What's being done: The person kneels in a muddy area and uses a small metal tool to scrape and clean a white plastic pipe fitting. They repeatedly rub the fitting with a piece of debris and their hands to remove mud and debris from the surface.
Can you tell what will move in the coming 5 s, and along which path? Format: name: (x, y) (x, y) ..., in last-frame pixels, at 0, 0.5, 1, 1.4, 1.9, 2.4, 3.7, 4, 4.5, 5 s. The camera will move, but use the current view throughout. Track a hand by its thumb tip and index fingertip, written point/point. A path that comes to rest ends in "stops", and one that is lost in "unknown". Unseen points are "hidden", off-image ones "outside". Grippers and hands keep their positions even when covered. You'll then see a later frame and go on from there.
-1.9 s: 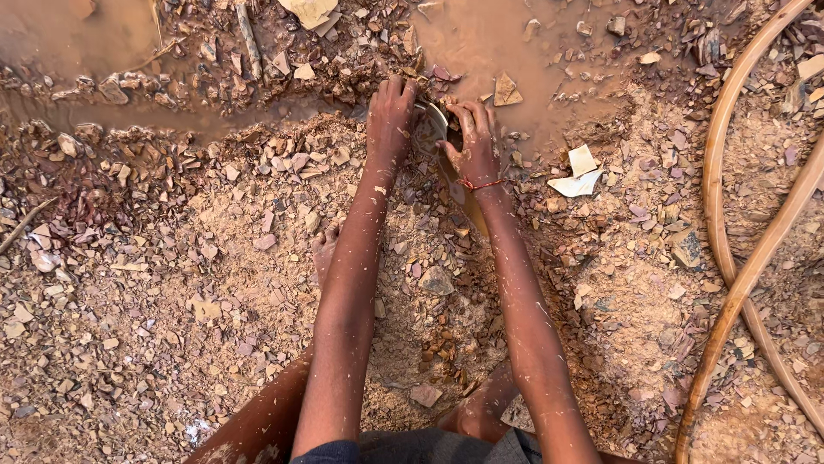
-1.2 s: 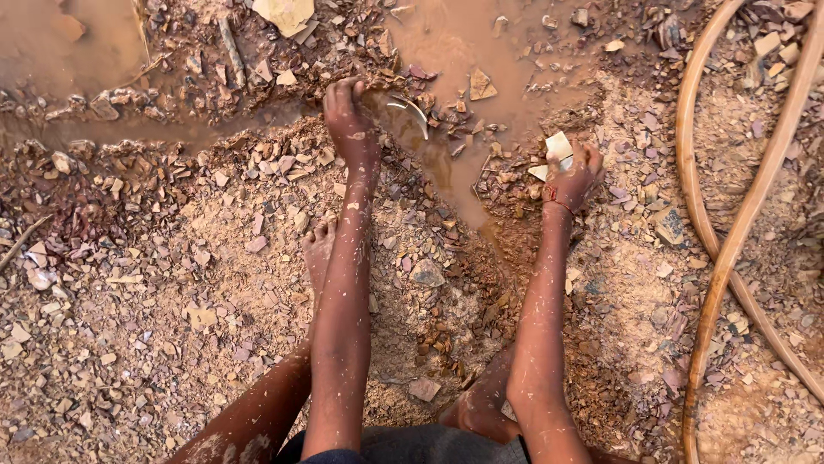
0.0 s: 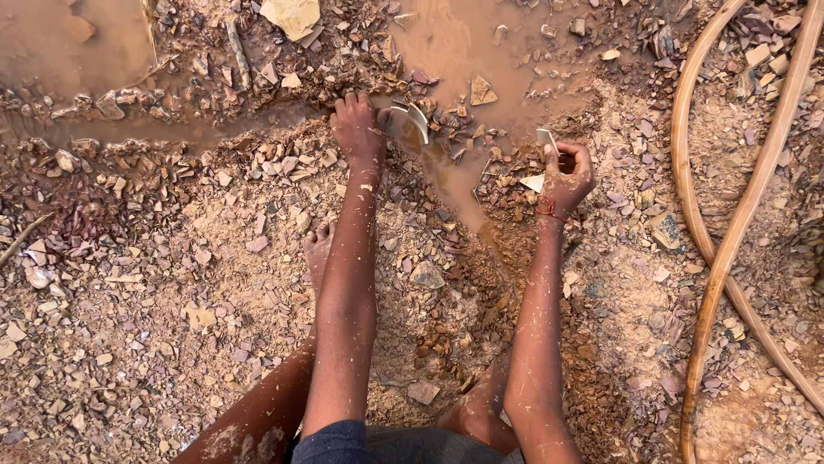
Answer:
small white rectangular shard: (547, 139) (443, 154) (442, 145) (442, 138) (446, 147) stops
pointed white triangular shard: (533, 183) (533, 183) (533, 183) (533, 183) (533, 183) (533, 183) (533, 183) (547, 174) (553, 174) (564, 170)
left hand: (385, 112)/(357, 96) (392, 111)/(372, 110) (426, 154)/(433, 141) (421, 148)/(430, 129) (429, 146)/(440, 133) (427, 147)/(436, 134) (421, 149)/(434, 133) (421, 126)/(413, 118) (390, 111)/(385, 109) (349, 121)/(345, 118)
right hand: (550, 146)/(558, 146) (453, 157)/(456, 154) (449, 156)/(452, 147) (447, 153)/(453, 143) (465, 142)/(469, 134) (471, 153)/(457, 121) (503, 129)/(497, 122) (557, 164)/(587, 160) (538, 185)/(572, 173) (543, 169)/(567, 168)

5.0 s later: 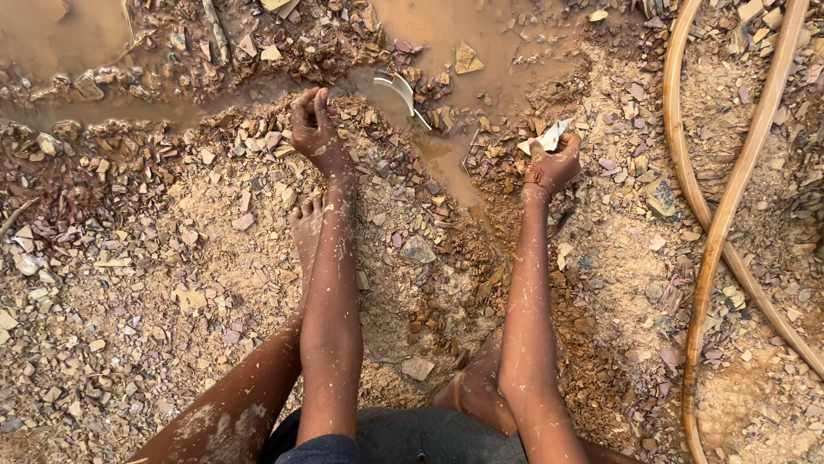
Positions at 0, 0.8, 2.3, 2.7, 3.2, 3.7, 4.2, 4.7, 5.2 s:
pointed white triangular shard: (547, 138) (452, 146) (461, 155) (457, 149) (450, 145) (440, 145) (432, 147) (455, 134) (459, 136)
left hand: (320, 92)/(317, 89) (413, 121)/(406, 113) (462, 136)/(463, 125) (446, 128)/(444, 128) (440, 120)/(436, 123) (411, 101)/(405, 105) (423, 127)/(426, 118) (449, 147)/(446, 136) (459, 121)/(460, 122)
right hand: (529, 139)/(554, 137) (459, 157)/(467, 150) (468, 159)/(479, 148) (456, 169)/(468, 150) (469, 151)/(469, 150) (454, 152)/(459, 150) (455, 153)/(460, 147) (473, 140)/(476, 126) (477, 145)/(485, 127)

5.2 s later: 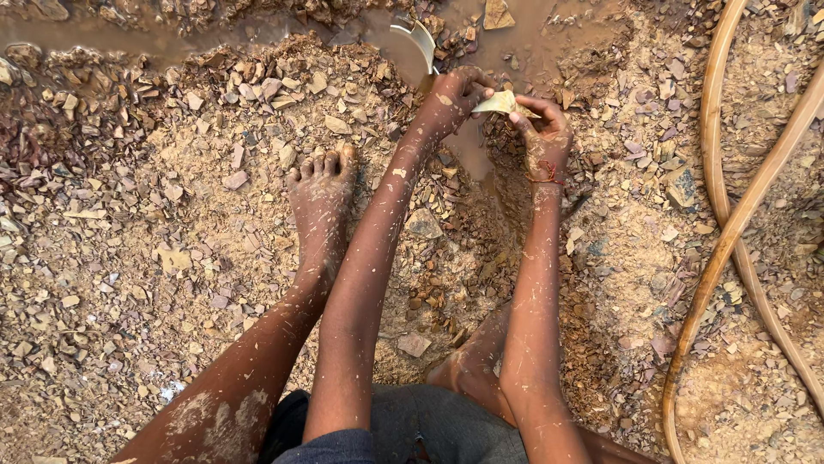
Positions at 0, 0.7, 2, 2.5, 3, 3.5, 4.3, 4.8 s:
pointed white triangular shard: (497, 103) (476, 106) (463, 109) (469, 124) (471, 123) (470, 121) (474, 121) (466, 110)
left hand: (494, 85)/(494, 86) (465, 82)/(468, 77) (449, 95)/(458, 91) (446, 96)/(450, 92) (447, 96)/(453, 93) (445, 96)/(454, 89) (442, 96)/(456, 85) (446, 95)/(459, 78)
right hand: (509, 115)/(521, 95) (492, 117)/(494, 117) (473, 118)/(474, 117) (489, 115)/(491, 107) (503, 97)/(508, 66) (492, 96)/(483, 76) (492, 93)/(476, 76) (464, 104)/(473, 73)

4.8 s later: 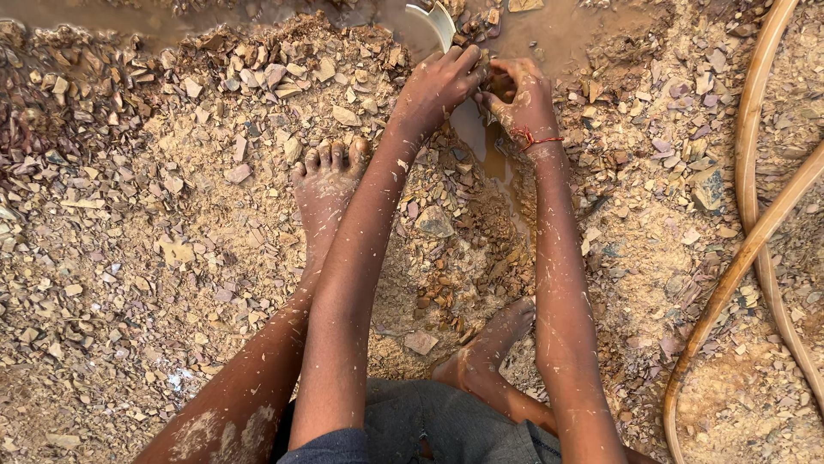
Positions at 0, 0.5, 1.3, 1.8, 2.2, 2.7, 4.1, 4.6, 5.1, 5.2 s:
pointed white triangular shard: (483, 103) (498, 124) stops
large flat tan stone: hidden hidden (381, 16) (381, 16) (381, 16) (381, 16) outside outside outside outside
left hand: (462, 87)/(477, 69) (428, 58)/(429, 37) (500, 230)/(497, 201) (524, 208)/(518, 195) (519, 206)/(514, 196) (496, 204)/(497, 181) outside outside outside outside
right hand: (481, 98)/(492, 64) (634, 91)/(637, 82) outside (586, 234)/(579, 245) (630, 177)/(618, 184) (586, 140)/(587, 132) (630, 97)/(634, 106) (632, 93)/(635, 103) (635, 88)/(636, 102) (638, 89)/(623, 109)

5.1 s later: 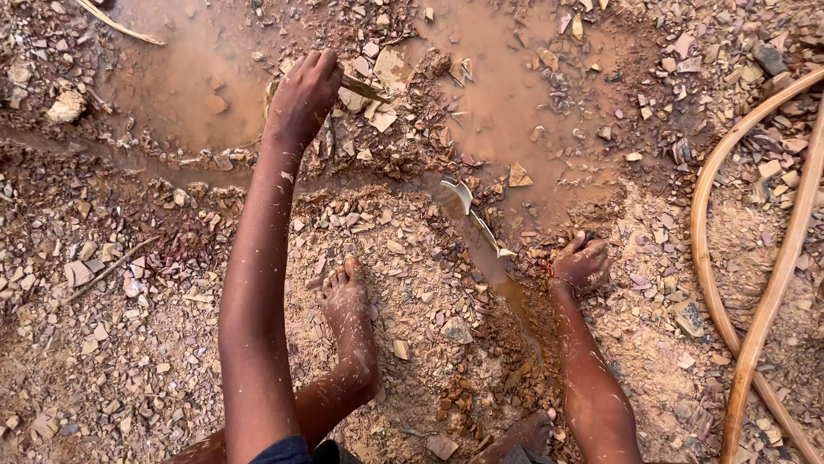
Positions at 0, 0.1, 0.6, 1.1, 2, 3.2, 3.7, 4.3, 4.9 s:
pointed white triangular shard: (497, 246) (497, 246) (497, 246) (497, 246) (492, 261) (485, 238) (485, 238) (485, 238) (471, 225)
large flat tan stone: (362, 88) (369, 88) (512, 204) (539, 256) (510, 251) (574, 238) (575, 237) (598, 246) (598, 246)
left hand: (337, 74)/(334, 71) (344, 71)/(342, 69) (463, 177)/(488, 164) (425, 221)/(446, 207) (474, 257)/(484, 246) (457, 224)/(456, 218) (457, 225)/(461, 219) (467, 214)/(462, 222) (469, 212)/(457, 219)
right hand: (587, 228)/(593, 239) (593, 230)/(588, 245) (512, 180)/(496, 172) (537, 257)/(552, 254) (512, 255)/(530, 258) (571, 248)/(588, 256) (572, 247)/(589, 255) (532, 227)/(539, 223) (481, 233)/(480, 224)

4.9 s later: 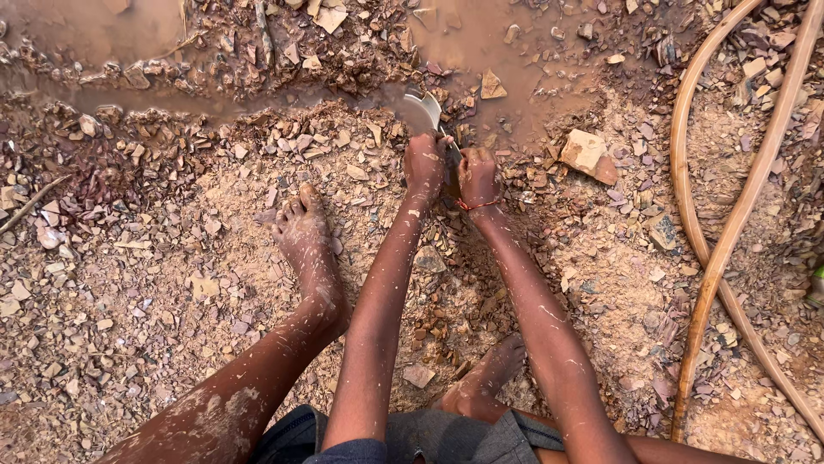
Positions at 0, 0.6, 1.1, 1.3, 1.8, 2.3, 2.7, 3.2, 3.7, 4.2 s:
pointed white triangular shard: (456, 150) (452, 149) (467, 176) stops
small brownish stone: outside outside outside outside outside outside (303, 17) (503, 119) (508, 206) (481, 196)
left hand: (454, 135)/(440, 144) (449, 135)/(442, 144) (447, 133)/(436, 142) (437, 132)/(429, 143) (374, 117)/(368, 119) (272, 33)/outside (295, 14)/(290, 5) (498, 111)/(499, 105) (440, 160)/(440, 163) (466, 168)/(457, 170)
right hand: (465, 159)/(464, 149) (460, 159)/(461, 150) (509, 137)/(510, 132) (533, 136)/(535, 131) (541, 170)/(543, 166) (516, 167)/(524, 145) (522, 167)/(531, 144) (511, 142)/(514, 123) (506, 203)/(522, 185) (481, 197)/(486, 187)

